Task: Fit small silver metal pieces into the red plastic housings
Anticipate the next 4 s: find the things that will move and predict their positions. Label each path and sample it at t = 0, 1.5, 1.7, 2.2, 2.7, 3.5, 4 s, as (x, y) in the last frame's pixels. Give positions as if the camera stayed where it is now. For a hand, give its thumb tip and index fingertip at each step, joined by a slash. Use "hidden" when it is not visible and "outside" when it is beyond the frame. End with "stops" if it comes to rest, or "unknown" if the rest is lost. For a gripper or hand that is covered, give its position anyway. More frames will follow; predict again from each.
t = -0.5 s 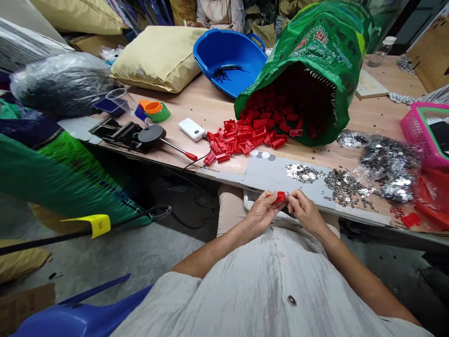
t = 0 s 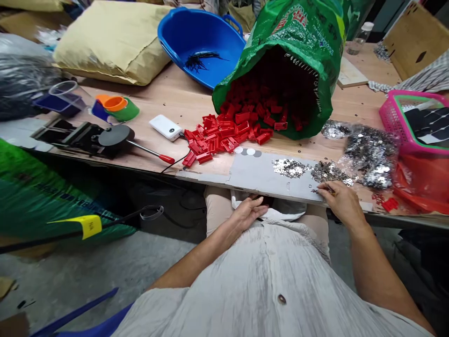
red plastic housing: hidden (246, 172) (254, 179) (262, 191) (265, 194) (271, 199) (274, 204)
left hand: (264, 198)/(260, 196) (251, 176)/(248, 172) (262, 185)/(257, 173) (269, 192)/(268, 185) (271, 195)/(269, 189) (279, 202)/(277, 195) (282, 210)/(278, 200)
right hand: (321, 188)/(319, 189) (299, 187)/(298, 185) (286, 185)/(285, 185) (273, 187)/(272, 187) (279, 188)/(273, 187) (276, 194)/(283, 196) (281, 201)/(284, 198)

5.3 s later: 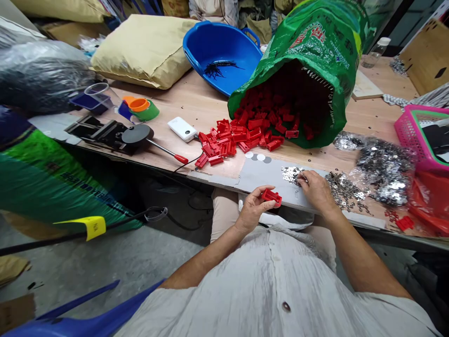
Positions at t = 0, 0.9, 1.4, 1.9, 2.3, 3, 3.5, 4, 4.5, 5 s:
left hand: (276, 202)/(273, 188) (276, 200)/(272, 186) (283, 201)/(279, 189) (282, 199)/(277, 186) (280, 198)/(277, 184) (276, 196)/(282, 187) (276, 196)/(281, 186) (277, 198)/(280, 189) (273, 194)/(269, 200) (272, 196)/(271, 202)
right hand: (299, 179)/(297, 180) (296, 179)/(296, 179) (285, 191)/(286, 189) (286, 192)/(284, 191) (291, 194)/(286, 186) (285, 198)/(281, 196) (285, 198)/(281, 197) (283, 198)/(280, 196) (284, 207)/(277, 193) (285, 204)/(274, 199)

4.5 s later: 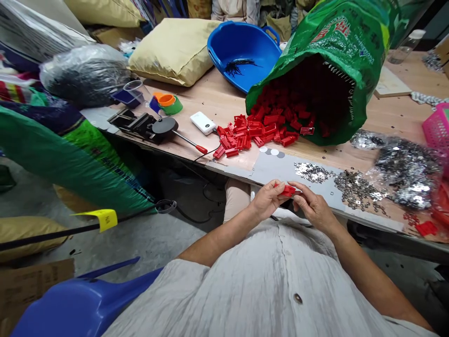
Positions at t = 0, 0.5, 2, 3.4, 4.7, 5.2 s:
red plastic housing: hidden hidden (240, 159) (283, 184) (291, 196) (291, 196)
left hand: (286, 184)/(281, 190) (285, 185)/(284, 191) (242, 161)/(240, 156) (289, 188)/(283, 179) (299, 199)/(297, 193) (298, 200)/(296, 193)
right hand: (295, 197)/(289, 184) (296, 195)/(286, 190) (295, 196)/(287, 195) (353, 205)/(350, 204) (302, 196)/(296, 195) (304, 194)/(304, 194)

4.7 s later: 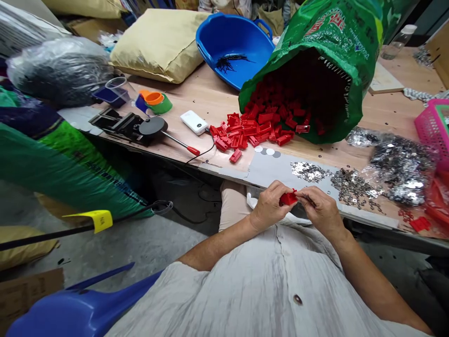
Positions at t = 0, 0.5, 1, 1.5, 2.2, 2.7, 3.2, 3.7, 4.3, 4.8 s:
red plastic housing: (288, 198) (288, 198) (290, 204) (288, 205) (286, 195) (280, 191) (282, 191) (282, 190) (284, 188) (286, 187)
small yellow-handled pick tool: hidden (314, 193) (307, 195) (308, 198) hidden hidden hidden (324, 183) (316, 189) hidden
left hand: (296, 201)/(294, 195) (295, 202)/(293, 195) (297, 207)/(296, 200) (300, 214)/(295, 202) (292, 205)/(286, 194) (284, 196)/(283, 180) (286, 197)/(283, 182) (286, 195)/(283, 180) (287, 192)/(286, 176) (289, 192)/(288, 175)
right hand: (299, 198)/(293, 197) (301, 195)/(301, 195) (295, 198)/(302, 199) (298, 204)/(302, 201) (315, 182)/(313, 180) (312, 179)/(310, 180) (313, 180)/(312, 180) (311, 186)/(308, 182) (302, 191)/(298, 187) (298, 196)/(294, 195)

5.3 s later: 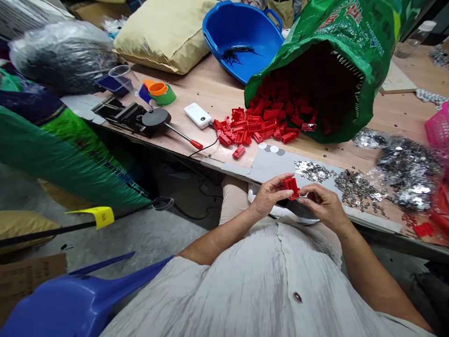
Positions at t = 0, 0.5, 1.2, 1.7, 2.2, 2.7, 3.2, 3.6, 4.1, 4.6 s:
red plastic housing: (291, 186) (283, 180) (284, 180) (284, 180) (291, 190) (292, 194) (277, 199) hidden hidden hidden
red plastic housing: (239, 151) (239, 151) (239, 151) (239, 151) (239, 151) (239, 151) (239, 151) (239, 151) (242, 152) (271, 169)
left hand: (294, 193)/(294, 176) (289, 190)/(288, 177) (287, 188)/(292, 179) (288, 189)/(290, 181) (290, 184)/(283, 189) (289, 185)/(286, 192) (285, 200)/(279, 197) (269, 183)/(268, 180) (245, 153)/(241, 152) (274, 171)/(265, 167)
right hand: (299, 199)/(299, 196) (300, 191)/(293, 183) (295, 189)/(291, 188) (293, 189)/(289, 188) (298, 197)/(291, 183) (301, 195)/(290, 190) (311, 198)/(300, 194) (311, 198)/(302, 193) (319, 200)/(311, 196) (360, 197)/(359, 197)

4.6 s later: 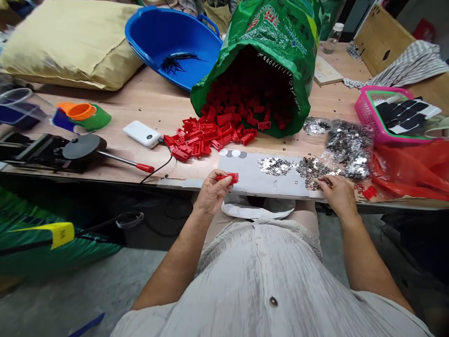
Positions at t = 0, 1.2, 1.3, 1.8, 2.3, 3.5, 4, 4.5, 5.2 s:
red plastic housing: (229, 178) (250, 192) (252, 194) (263, 200) (263, 202) (265, 209) (263, 200) (261, 200) (264, 206)
left hand: (231, 179)/(223, 177) (245, 189)/(256, 180) (247, 189)/(257, 183) (260, 192)/(264, 193) (260, 193)/(263, 197) (265, 199)/(264, 200) (271, 207)/(270, 194) (268, 205)/(269, 196) (269, 214)/(269, 203)
right hand: (318, 181)/(319, 181) (315, 176)/(313, 173) (304, 180)/(306, 175) (275, 192)/(273, 191) (273, 196)/(268, 198) (267, 202)/(274, 199) (269, 194)/(277, 193) (266, 197)/(274, 195) (270, 206)/(273, 199)

